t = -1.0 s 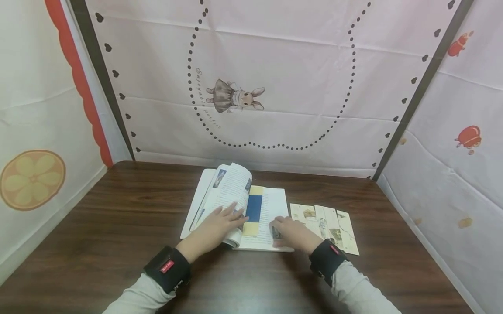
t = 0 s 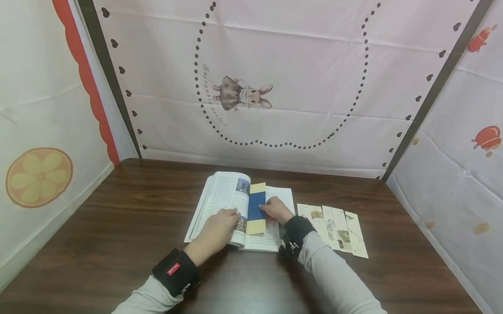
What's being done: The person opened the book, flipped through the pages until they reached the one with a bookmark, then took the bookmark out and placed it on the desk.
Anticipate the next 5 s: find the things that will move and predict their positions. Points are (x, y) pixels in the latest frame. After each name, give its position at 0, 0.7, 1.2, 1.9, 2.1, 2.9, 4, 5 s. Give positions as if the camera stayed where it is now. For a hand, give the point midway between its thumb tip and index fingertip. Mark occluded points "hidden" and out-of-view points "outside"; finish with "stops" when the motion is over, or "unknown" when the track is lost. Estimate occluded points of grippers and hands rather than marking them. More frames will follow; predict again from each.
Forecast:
blue and yellow bookmark: (257, 208) (302, 208) (361, 225) (358, 232) stops
left hand: (229, 219) (231, 216) (232, 216) (231, 219) (232, 218) (236, 227) (234, 215) unknown
right hand: (253, 210) (296, 210) (356, 227) (353, 230) (329, 221) (271, 235) (263, 198) (269, 238)

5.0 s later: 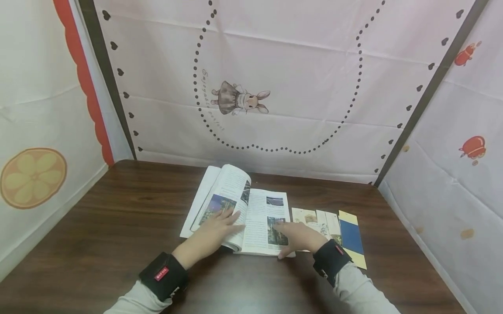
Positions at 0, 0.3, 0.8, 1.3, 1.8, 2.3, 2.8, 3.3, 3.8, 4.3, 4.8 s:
right hand: (265, 241) (265, 240) (271, 239) (257, 219) (252, 208) (271, 237) (273, 239) (264, 218) (268, 227) (274, 241) (274, 227)

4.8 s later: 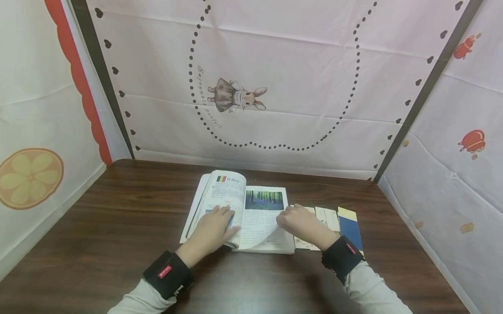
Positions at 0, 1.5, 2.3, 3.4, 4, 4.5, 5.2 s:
left hand: (227, 219) (211, 204) (225, 224) (231, 228) (218, 208) (207, 215) (227, 225)
right hand: (272, 225) (266, 217) (271, 237) (259, 211) (268, 220) (268, 231) (252, 220)

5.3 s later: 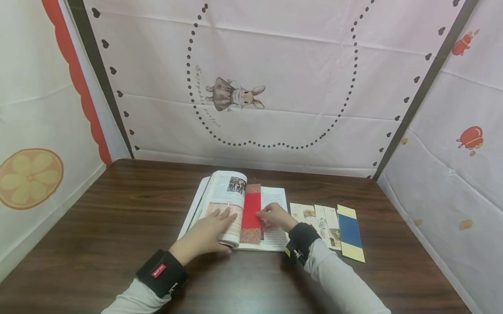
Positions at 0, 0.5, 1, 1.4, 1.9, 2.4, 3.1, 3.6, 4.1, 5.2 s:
red bookmark with patterned ends: (251, 212) (253, 210) (325, 215) (348, 229) stops
left hand: (225, 228) (222, 227) (222, 225) (221, 227) (221, 228) (220, 228) (229, 227) (230, 229) (239, 229) (208, 200)
right hand: (249, 217) (251, 214) (319, 221) (346, 237) (308, 220) (266, 236) (268, 237) (269, 233) (260, 213) (269, 237)

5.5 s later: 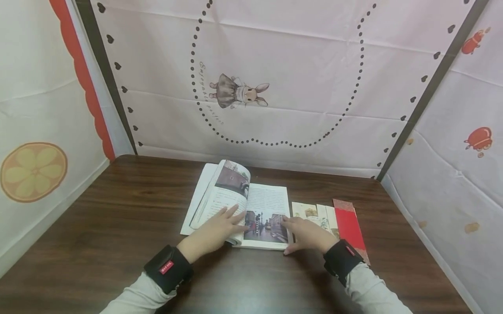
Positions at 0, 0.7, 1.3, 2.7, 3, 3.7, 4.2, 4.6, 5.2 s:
right hand: (271, 236) (274, 234) (262, 213) (268, 235) (269, 235) (260, 210) (248, 202) (261, 205) (270, 235)

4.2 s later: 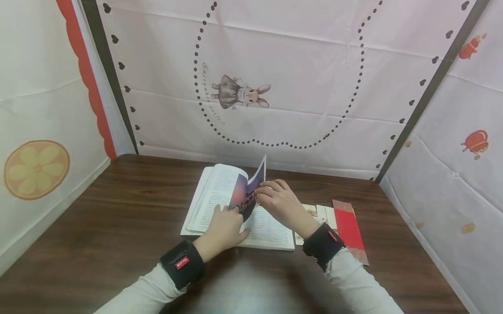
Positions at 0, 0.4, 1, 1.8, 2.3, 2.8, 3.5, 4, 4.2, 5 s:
left hand: (234, 228) (221, 209) (210, 204) (231, 217) (240, 218) (219, 204) (224, 206) (226, 221) (227, 222) (230, 220)
right hand: (249, 201) (262, 204) (270, 235) (268, 221) (251, 208) (261, 219) (269, 235) (272, 233) (271, 225) (251, 200)

